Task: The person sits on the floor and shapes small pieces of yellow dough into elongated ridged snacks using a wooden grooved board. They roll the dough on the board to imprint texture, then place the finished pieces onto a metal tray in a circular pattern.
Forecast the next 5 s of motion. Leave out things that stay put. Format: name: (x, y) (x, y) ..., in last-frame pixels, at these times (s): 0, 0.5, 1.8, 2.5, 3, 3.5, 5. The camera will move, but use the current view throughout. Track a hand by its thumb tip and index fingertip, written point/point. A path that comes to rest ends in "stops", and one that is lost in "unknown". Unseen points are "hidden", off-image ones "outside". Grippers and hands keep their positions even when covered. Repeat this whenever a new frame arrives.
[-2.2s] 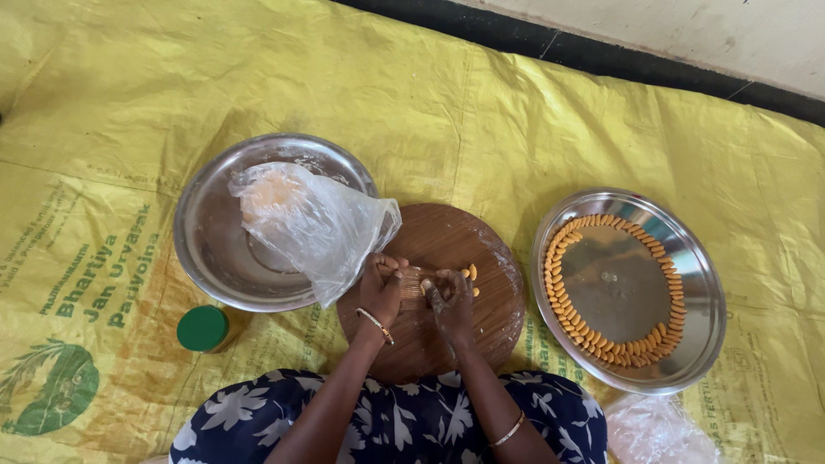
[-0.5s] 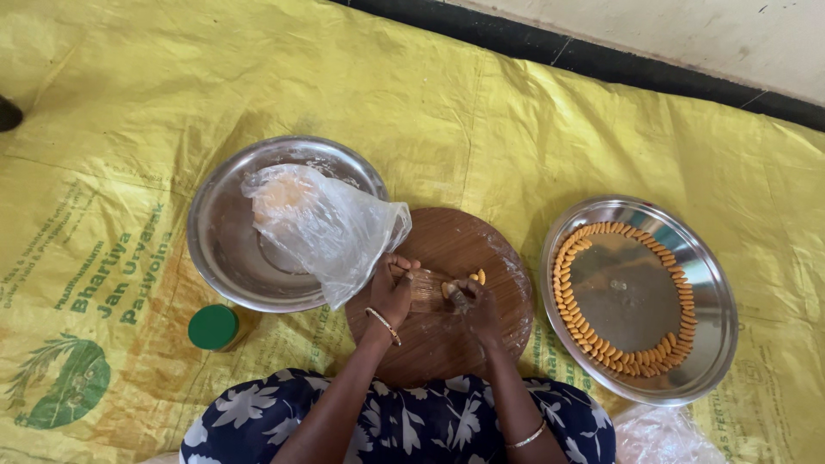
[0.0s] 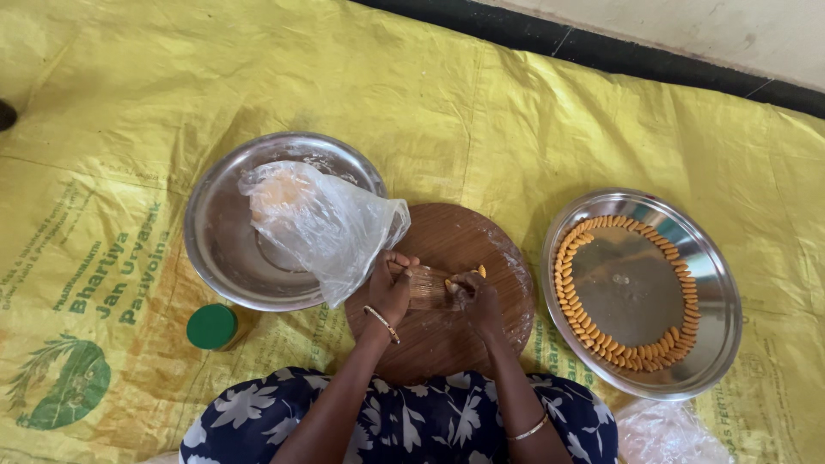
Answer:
small elongated yellow dough piece: (450, 285) (453, 283) (492, 260) stops
right hand: (453, 286)/(453, 278) (455, 281)/(458, 275) (436, 287)/(438, 281) (425, 286)/(435, 281) (431, 283)/(445, 275) (434, 282)/(449, 275) (450, 282)/(448, 281)

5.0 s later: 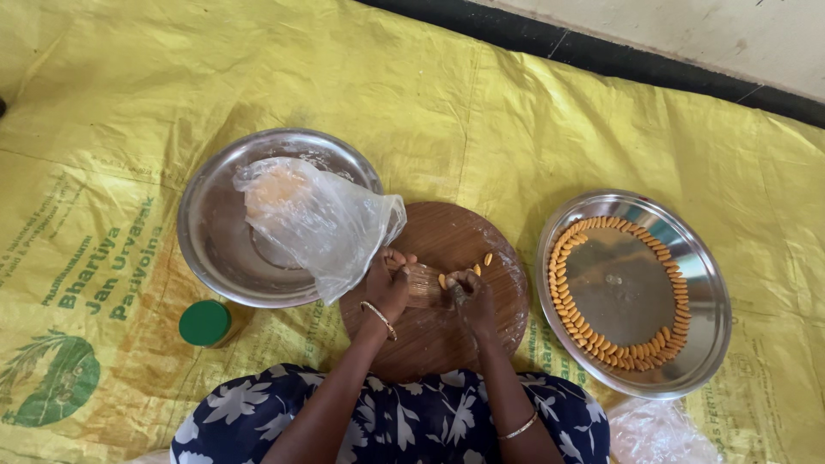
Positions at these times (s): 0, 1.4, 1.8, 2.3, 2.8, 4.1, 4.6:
small elongated yellow dough piece: (469, 271) (469, 271) (456, 278) (439, 287) (427, 287) (438, 286) (441, 287)
small elongated yellow dough piece: (442, 281) (502, 262) stops
right hand: (448, 279)/(446, 278) (473, 278)/(476, 258) (465, 286)/(468, 269) (439, 294)/(440, 281) (428, 289)/(437, 278) (450, 288)/(447, 288) (448, 286)/(446, 286)

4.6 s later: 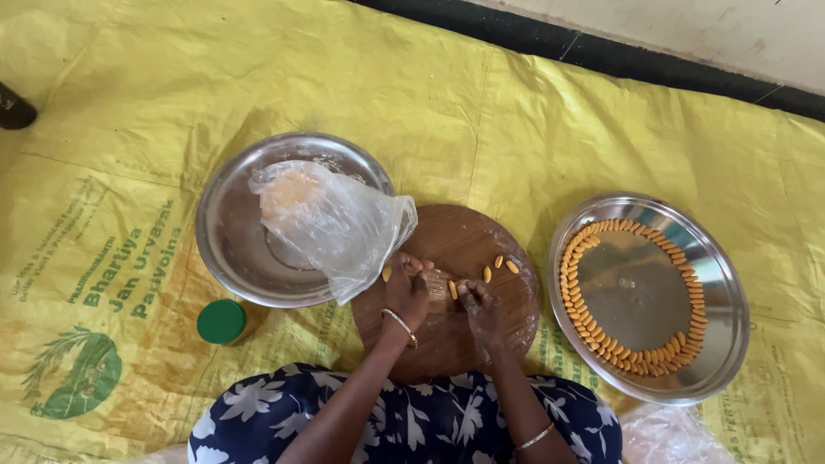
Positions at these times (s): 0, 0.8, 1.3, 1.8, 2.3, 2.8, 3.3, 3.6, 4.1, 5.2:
wooden grooved board: (433, 290) (436, 290) (435, 290) (449, 315) (452, 326) stops
small elongated yellow dough piece: (452, 289) (457, 285) (462, 281) (521, 280) hidden hidden hidden hidden (593, 246) (569, 251)
left hand: (420, 276)/(416, 263) (420, 275)/(417, 263) (420, 276)/(416, 264) (420, 304)/(410, 294) (444, 332)/(444, 315) (530, 329)/(513, 300) stops
right hand: (460, 288)/(458, 288) (463, 283)/(460, 283) (464, 284)/(466, 278) (521, 282)/(517, 271) (585, 269)/(583, 273) (550, 291)/(563, 288) (567, 335)/(570, 327) (600, 282)/(600, 275) (597, 248)/(595, 241) (577, 247)/(579, 247)

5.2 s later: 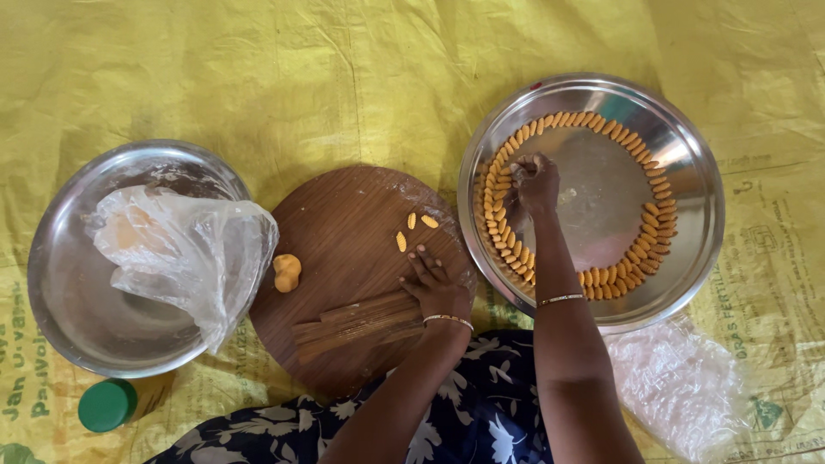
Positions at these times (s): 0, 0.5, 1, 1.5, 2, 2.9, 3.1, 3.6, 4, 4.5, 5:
small elongated yellow dough piece: (411, 220) (411, 220) (411, 220) (411, 220) (411, 220) (411, 220) (411, 220) (411, 220) (411, 220) (409, 227) (512, 163)
small elongated yellow dough piece: (429, 222) (429, 222) (429, 222) (422, 222) (515, 159) (507, 165) stops
left hand: (464, 287)/(436, 261) (463, 292)/(436, 262) (457, 291)/(433, 262) (463, 282)/(438, 250) (449, 296)/(432, 261) (451, 297)/(432, 261) (450, 300)/(432, 260) (450, 297)/(432, 264) (461, 279)/(431, 255) (462, 287)/(439, 253) (452, 297)/(433, 273)
right hand: (514, 165)/(517, 164) (516, 166)/(521, 165) (490, 165)/(490, 164) (425, 231)/(427, 206) (513, 157)/(517, 151) (515, 167)/(517, 158) (515, 167)/(517, 159) (513, 166)/(515, 159) (417, 218)/(410, 213) (412, 228)/(402, 218) (516, 149)/(518, 139)

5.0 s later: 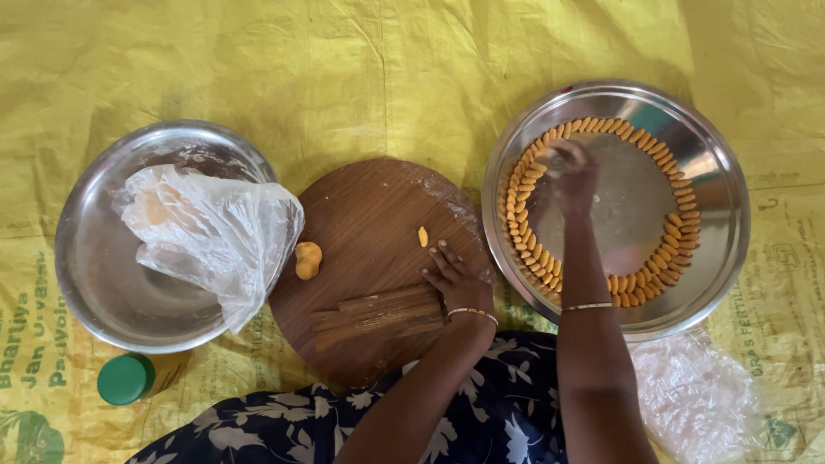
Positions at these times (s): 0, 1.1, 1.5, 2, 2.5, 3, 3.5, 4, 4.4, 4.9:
small elongated yellow dough piece: (423, 236) (423, 236) (423, 236) (418, 236) (442, 188) (579, 151) (555, 154) (552, 154) (562, 155) (562, 155)
left hand: (472, 296)/(454, 271) (469, 302)/(454, 268) (473, 291)/(452, 263) (480, 293)/(461, 258) (481, 277)/(454, 250) (483, 287)/(458, 264) (480, 292)/(456, 266) (479, 295)/(457, 266) (474, 299)/(456, 269) (492, 279)/(458, 251)
right hand: (546, 150)/(549, 140) (543, 164)/(549, 158) (543, 155)/(556, 146) (411, 243)/(411, 216) (444, 187)/(440, 186) (584, 156)/(587, 149) (560, 154)/(565, 148) (558, 156)/(561, 151) (561, 162)/(564, 152) (507, 190)/(504, 181)

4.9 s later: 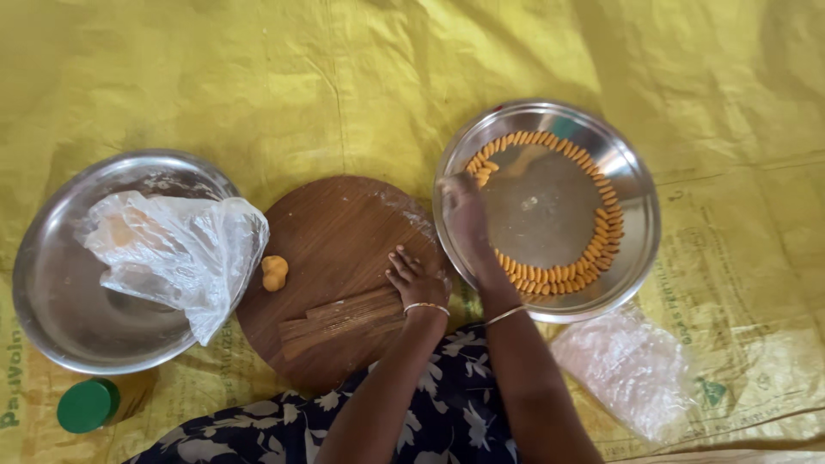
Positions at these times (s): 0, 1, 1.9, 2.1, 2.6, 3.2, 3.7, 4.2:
left hand: (445, 274)/(412, 253) (443, 275)/(414, 261) (439, 285)/(418, 265) (444, 281)/(418, 264) (443, 281)/(419, 263) (437, 294)/(425, 269) (452, 271)/(424, 257) (303, 278)/(296, 250)
right hand: (448, 191)/(444, 183) (511, 181)/(514, 159) (503, 170)/(508, 144) (498, 173)/(501, 147) (499, 172)/(504, 143) (503, 173)/(508, 144) (488, 187)/(480, 167) (412, 273)/(402, 266)

